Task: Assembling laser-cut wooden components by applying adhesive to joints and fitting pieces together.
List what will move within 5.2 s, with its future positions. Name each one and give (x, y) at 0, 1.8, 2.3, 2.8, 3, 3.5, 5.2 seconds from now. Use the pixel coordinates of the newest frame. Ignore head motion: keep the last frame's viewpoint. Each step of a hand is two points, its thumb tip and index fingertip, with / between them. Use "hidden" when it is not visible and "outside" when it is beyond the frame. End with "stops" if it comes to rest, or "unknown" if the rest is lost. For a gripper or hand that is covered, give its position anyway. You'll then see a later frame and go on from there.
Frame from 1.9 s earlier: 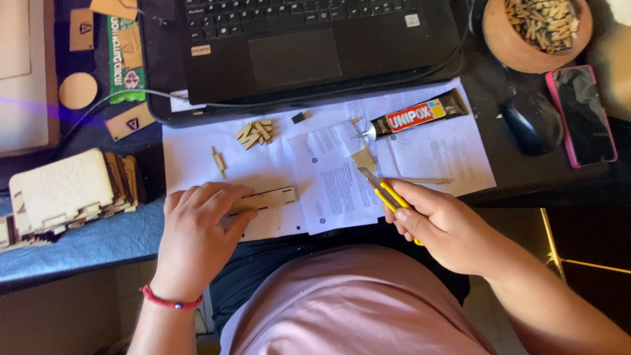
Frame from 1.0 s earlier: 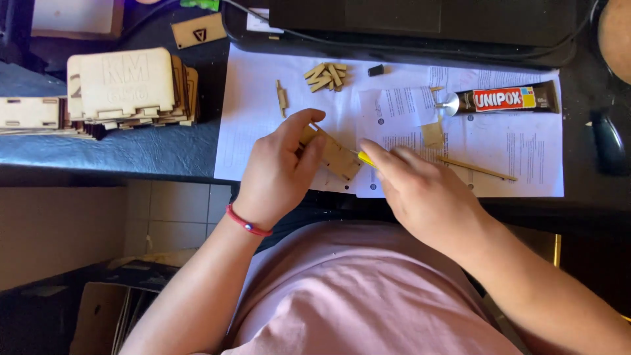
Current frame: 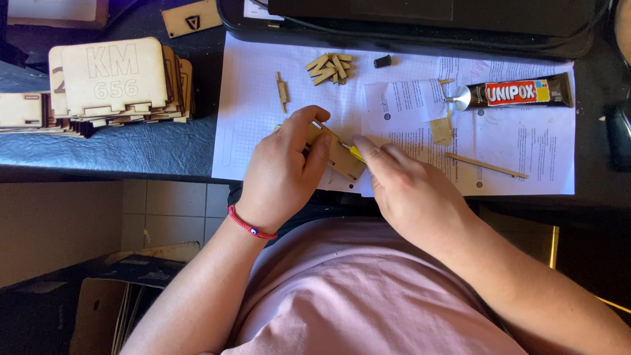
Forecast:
yellow utility knife: (357, 153) (421, 159) stops
slotted rectangular wooden plate: (338, 155) hidden (403, 194) (389, 221) (380, 211) (373, 130) (363, 112)
right hand: (383, 174)/(358, 139) outside (433, 196)/(414, 181) (429, 233)/(432, 231) (416, 217)/(423, 208) (418, 137)/(413, 115) unknown

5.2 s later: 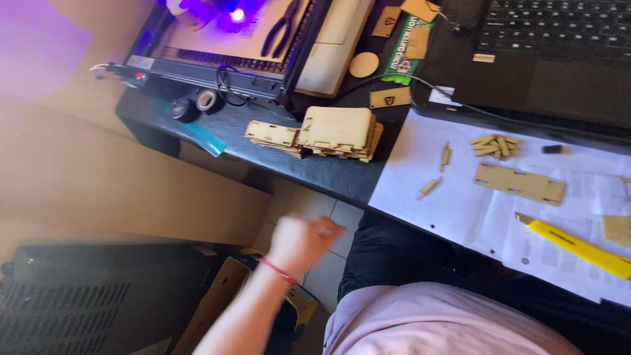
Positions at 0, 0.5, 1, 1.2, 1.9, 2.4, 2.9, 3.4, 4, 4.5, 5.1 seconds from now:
yellow utility knife: (579, 247) (579, 247) (579, 247) (579, 247) (579, 247) (579, 247) (579, 247) (579, 247) (547, 229) (552, 240) outside
slotted rectangular wooden plate: (272, 132) (275, 133) (352, 184) (469, 223) outside outside outside (593, 269) (495, 200) stops
small wooden offcut slivers: (446, 157) (446, 157) (446, 157) (446, 157) (522, 151) (594, 146) outside stops
left hand: (340, 227)/(337, 230) (274, 140)/(282, 120) (348, 206)/(351, 162) (458, 237)/(459, 198) (447, 151)/(421, 167) (599, 156)/(545, 167) outside (615, 303)/(615, 250) (482, 216)/(490, 178) (482, 212)/(493, 184) (478, 211)/(490, 183)

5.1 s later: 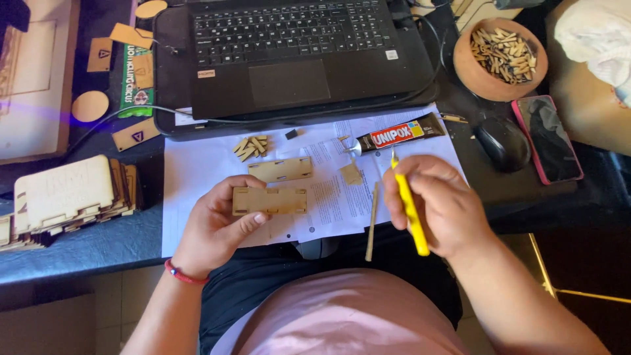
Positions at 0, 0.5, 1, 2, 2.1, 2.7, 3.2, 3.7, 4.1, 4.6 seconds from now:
yellow utility knife: (410, 209) (400, 206) (416, 170) (387, 204) (384, 195) (361, 192) (361, 190) (353, 196) (359, 192) (360, 191)
thin wooden stick: (372, 221) (371, 224) (383, 185) (393, 172) stops
right hand: (409, 178)/(400, 169) (398, 219)/(375, 219) (398, 189)/(396, 189) (355, 207)/(342, 194) (351, 192)/(333, 182) (324, 195)/(318, 186) (325, 193)/(318, 184) (320, 198)/(311, 190) (322, 195)/(317, 188) (325, 196)/(318, 189)

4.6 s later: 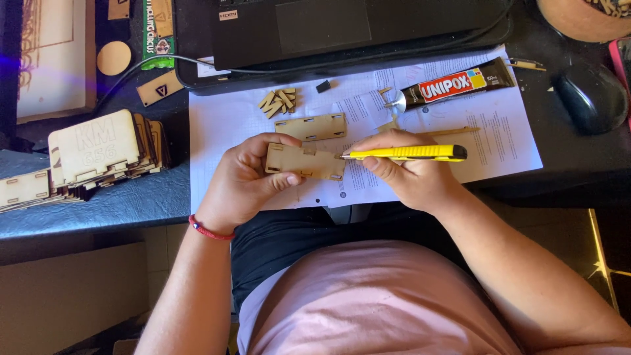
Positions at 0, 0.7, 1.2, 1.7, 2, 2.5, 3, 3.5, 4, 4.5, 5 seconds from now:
yellow utility knife: (406, 153) (395, 155) (386, 154) (390, 164) (376, 162) stops
left hand: (299, 176)/(296, 140) (304, 176)/(302, 145) (312, 176)/(307, 134) (308, 177)/(306, 140) (309, 187)/(305, 147) (307, 182)/(309, 153) stops
right hand: (364, 157)/(356, 149) (356, 157)/(347, 151) (352, 153)/(344, 149) (346, 172)/(342, 166) (334, 176)/(332, 168) (328, 172)/(330, 169) (325, 173)/(326, 169) (325, 172)/(328, 169) (327, 174)/(329, 170) stops

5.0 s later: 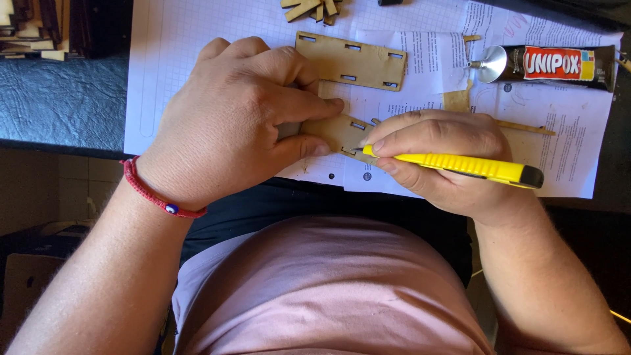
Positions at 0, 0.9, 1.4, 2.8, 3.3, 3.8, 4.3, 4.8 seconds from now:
left hand: (331, 152)/(342, 108) (326, 151)/(339, 113) (329, 153)/(339, 114) (325, 152)/(338, 113) (316, 165)/(330, 114) (324, 163)/(333, 119) (313, 159)/(332, 120) (309, 156)/(328, 125)
right hand: (376, 160)/(377, 152) (380, 152)/(381, 145) (365, 153)/(368, 147) (386, 156)/(389, 152) (388, 160)/(387, 148) (383, 163)/(381, 152) (377, 160)/(378, 152) (384, 158)/(381, 147)

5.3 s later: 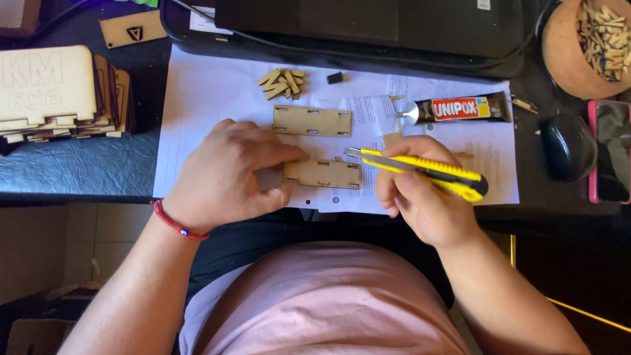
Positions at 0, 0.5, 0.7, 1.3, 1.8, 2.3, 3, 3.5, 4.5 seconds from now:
yellow utility knife: (419, 171) (390, 273) (401, 312) (387, 270) (315, 160) (313, 158) (344, 187) (339, 185) (386, 165)
left hand: (289, 187)/(306, 160) (277, 185)/(297, 149) (279, 183)/(298, 152) (293, 188)/(299, 149) (290, 184)/(298, 153) (291, 184)/(297, 156) (292, 185)/(296, 156) (292, 183)/(298, 154) (293, 184)/(293, 150)
right hand: (402, 173)/(389, 157) (409, 282)/(399, 279) (408, 335)/(410, 310) (396, 300)/(379, 247) (341, 176)/(318, 157) (350, 172)/(317, 158) (380, 197)/(349, 185) (381, 191)/(343, 188) (399, 184)/(394, 165)

